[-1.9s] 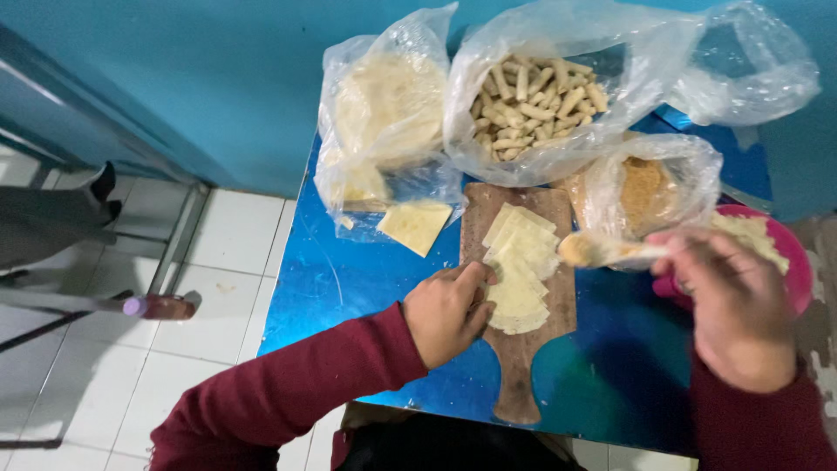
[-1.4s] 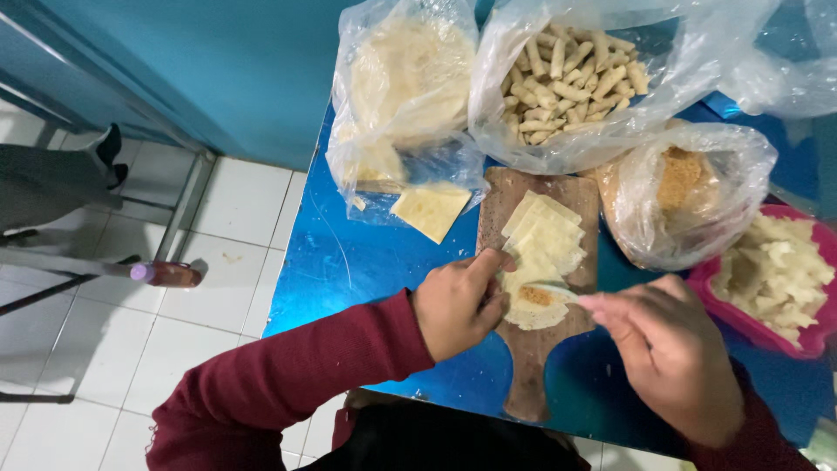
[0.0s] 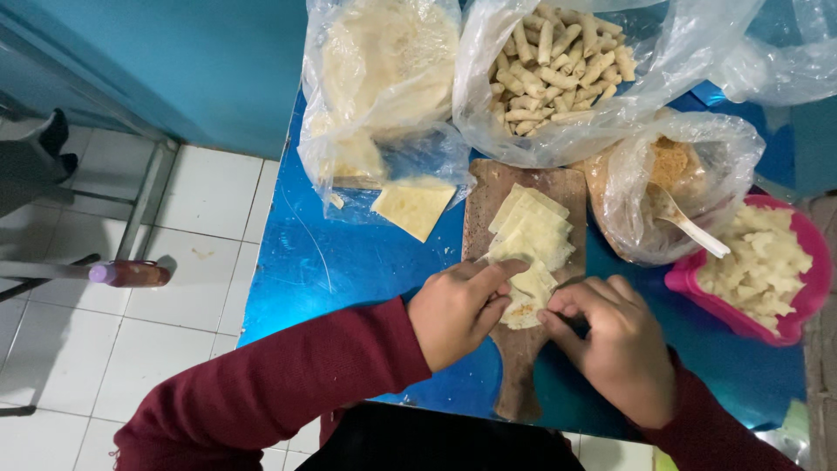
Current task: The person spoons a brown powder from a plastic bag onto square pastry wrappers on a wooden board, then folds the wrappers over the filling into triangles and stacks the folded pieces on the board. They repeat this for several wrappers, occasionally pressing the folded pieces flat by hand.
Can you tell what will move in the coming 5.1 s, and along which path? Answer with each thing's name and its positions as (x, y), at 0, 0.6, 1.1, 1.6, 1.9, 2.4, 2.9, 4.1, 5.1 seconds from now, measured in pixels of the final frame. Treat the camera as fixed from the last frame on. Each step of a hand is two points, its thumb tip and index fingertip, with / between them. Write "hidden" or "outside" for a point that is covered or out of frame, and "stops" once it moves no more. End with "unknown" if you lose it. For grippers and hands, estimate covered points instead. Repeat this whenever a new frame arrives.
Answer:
white plastic spoon: (688, 226) (688, 226) (688, 226) (688, 226) (688, 226) (688, 226) (688, 226) hidden (706, 210)
square pastry wrapper: (527, 300) (518, 304) (517, 309) (519, 299) (517, 293) (517, 288) (516, 282) (535, 232) hidden
left hand: (506, 299)/(524, 264) (502, 309)/(522, 275) (500, 309)/(514, 299) (509, 303)/(511, 284) (505, 295)/(514, 285) (504, 286)/(499, 281) (503, 287)/(507, 273) (500, 278)/(499, 254) (496, 291)/(478, 271)
right hand: (545, 317)/(556, 308) (552, 314)/(553, 294) (535, 334)/(536, 305) (530, 305)/(537, 297) (533, 299)/(534, 287) (527, 290)/(529, 283) (528, 293)/(529, 281) (557, 238)/(556, 220) (707, 213)/(714, 196)

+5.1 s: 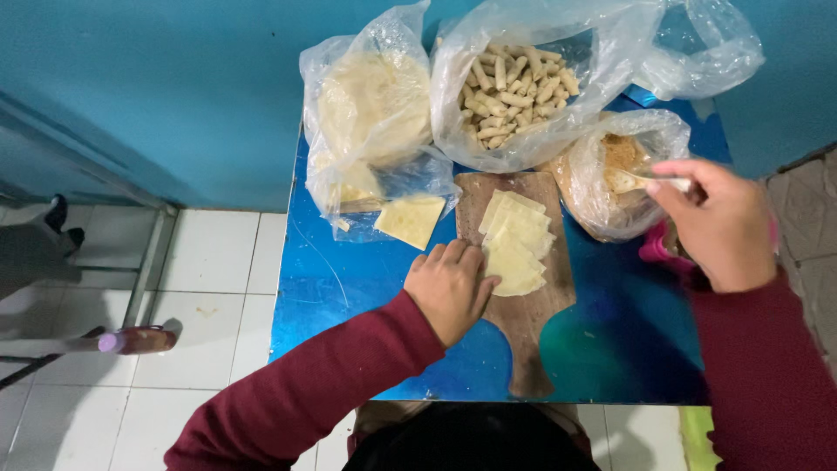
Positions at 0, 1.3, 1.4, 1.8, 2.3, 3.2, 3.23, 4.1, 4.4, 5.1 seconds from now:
white plastic spoon: (654, 184) (672, 183) (662, 196) (552, 265) (545, 270) (584, 249) (601, 240) (639, 195) stops
left hand: (494, 282)/(475, 267) (494, 278)/(485, 261) (493, 278)/(485, 262) (492, 279)/(484, 256) (489, 278)/(488, 254) (499, 280)/(503, 254) (499, 280)/(504, 254) (507, 280)/(519, 243) (507, 278)/(520, 238) (502, 293)/(513, 277)
right hand: (656, 187)/(660, 174) (724, 175)/(706, 176) (718, 190)/(700, 193) (584, 268)/(576, 258) (573, 291)/(565, 275) (633, 255)/(621, 247) (647, 248)/(636, 240) (537, 286)/(549, 278) (535, 285)/(541, 270) (530, 282)/(533, 265)

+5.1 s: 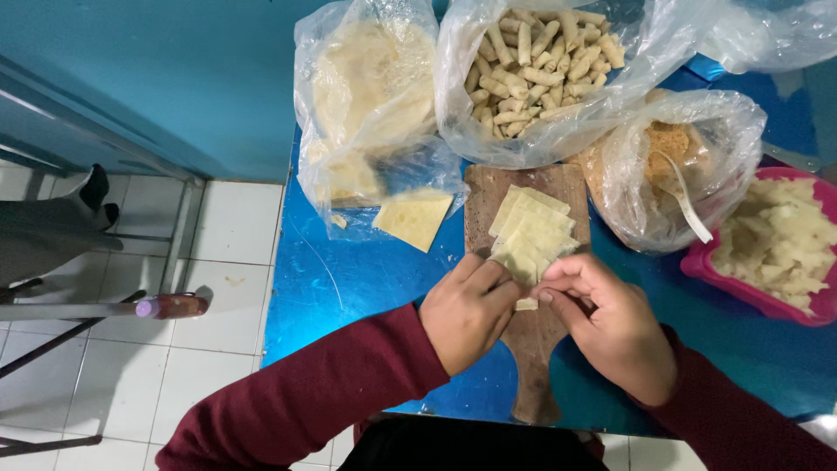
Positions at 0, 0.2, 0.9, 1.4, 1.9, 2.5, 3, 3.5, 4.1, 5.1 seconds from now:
square pastry wrapper: (526, 293) (527, 294) (527, 288) (527, 282) (525, 278) (523, 268) (519, 267) (518, 262) (535, 234) (572, 268)
left hand: (508, 309)/(521, 293) (513, 303)/(520, 290) (516, 296)/(515, 282) (515, 285)/(509, 276) (515, 287)/(514, 271) (509, 267)/(507, 262) (513, 278)/(510, 266) (508, 279)/(504, 269) (509, 264)/(506, 235) (557, 276)/(560, 259)
right hand: (543, 297)/(548, 277) (543, 311)/(542, 291) (535, 295)/(542, 282) (534, 284)/(534, 277) (547, 287)/(531, 274) (530, 277)/(537, 265) (530, 280)/(533, 271) (543, 286)/(528, 263) (560, 240)/(557, 212) (676, 244)/(698, 215)

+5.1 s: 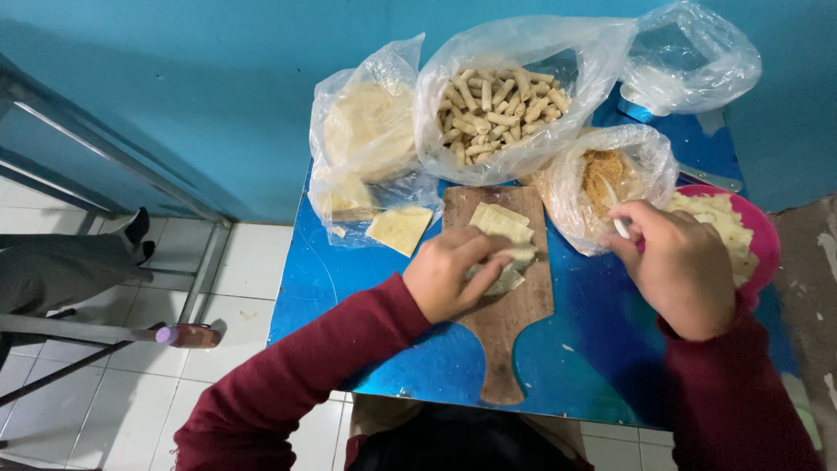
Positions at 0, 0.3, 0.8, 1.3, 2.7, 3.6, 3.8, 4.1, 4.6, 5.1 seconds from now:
white plastic spoon: (616, 213) (615, 192) (633, 188) (610, 211) (622, 197) (616, 204) stops
square pastry wrapper: (505, 279) (505, 279) (505, 279) (488, 270) stops
left hand: (505, 262)/(507, 247) (496, 157)/(499, 108) (470, 273)/(458, 259) (465, 275)/(455, 262) (470, 275)/(466, 244) (481, 283)/(476, 265) (475, 274)/(479, 263) (472, 277)/(473, 267) (468, 287)/(477, 274) (481, 303)/(475, 268)
right hand: (606, 240)/(619, 215) (609, 205)/(614, 185) (657, 181)/(645, 176) (661, 198)/(643, 202) (641, 195)/(644, 185) (508, 283)/(520, 270) (512, 269)/(513, 261) (500, 278)/(506, 263) (487, 280)/(492, 263) (498, 277)/(500, 270)

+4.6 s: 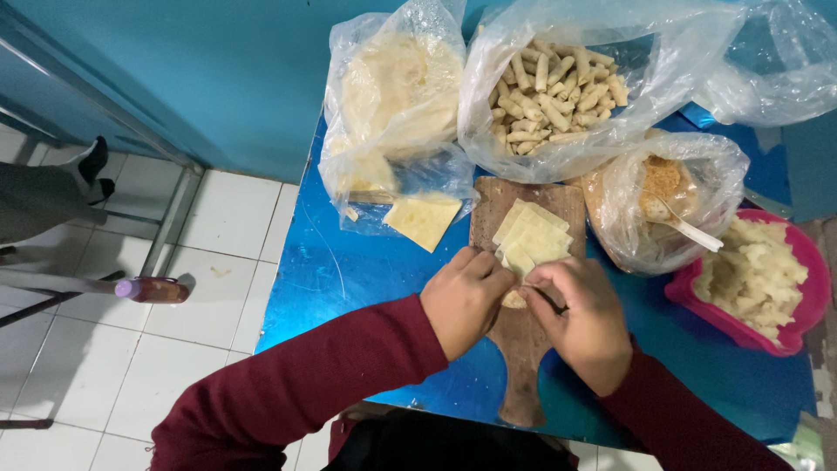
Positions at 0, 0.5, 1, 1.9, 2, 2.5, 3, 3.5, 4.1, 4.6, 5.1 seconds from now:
white plastic spoon: (680, 225) (680, 225) (680, 225) (680, 225) (680, 225) (680, 225) (680, 225) (680, 225) (687, 221) (692, 217) (689, 204)
square pastry wrapper: (517, 290) (517, 284) (519, 274) (518, 268) (519, 264) (515, 259) (514, 253) (510, 234) (547, 282) hidden hidden
left hand: (498, 295)/(511, 283) (512, 316)/(509, 276) (514, 275)/(506, 267) (501, 264)/(502, 263) (504, 261)/(504, 258) (501, 266)/(510, 255) (499, 265)/(506, 251) (504, 265)/(504, 234) (532, 285)/(537, 267) (521, 236)/(511, 225) (509, 269)/(498, 260)
right hand: (522, 292)/(532, 275) (533, 289)/(536, 281) (528, 281)/(537, 277) (528, 272)/(531, 266) (527, 269)/(534, 259) (538, 268)/(523, 257) (522, 261)/(522, 253) (532, 256)/(515, 234) (636, 236)/(646, 215) (682, 228)/(701, 203) (727, 196)/(711, 191)

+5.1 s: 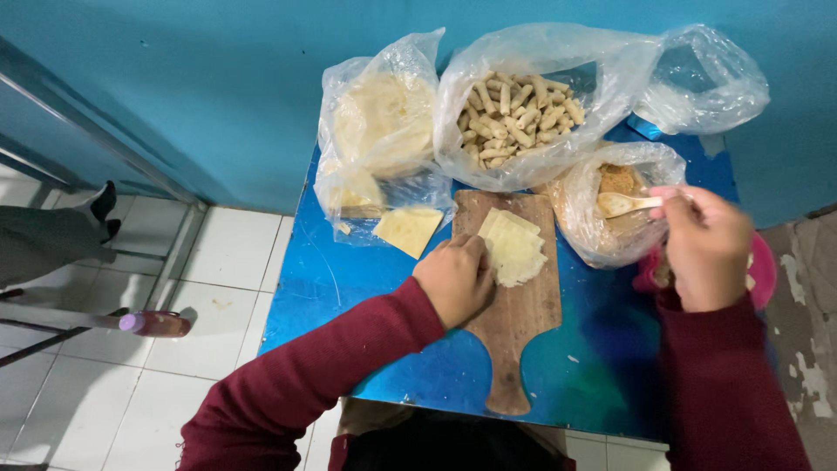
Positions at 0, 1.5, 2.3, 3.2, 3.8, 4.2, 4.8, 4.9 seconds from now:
white plastic spoon: (641, 203) (536, 248) (660, 212) (637, 220) stops
left hand: (488, 270)/(478, 263) (493, 262)/(496, 243) (497, 263)/(500, 238) (510, 272)/(517, 232) (511, 275)/(517, 267) (520, 300)/(517, 260) (508, 258)/(504, 247) (504, 256)/(503, 248)
right hand: (670, 193)/(657, 190) (571, 261)/(560, 246) (704, 214)/(692, 217) (537, 265)/(545, 252) (540, 264)/(539, 246) (533, 268)/(536, 263) (525, 260)/(532, 254) (524, 259)/(532, 250)

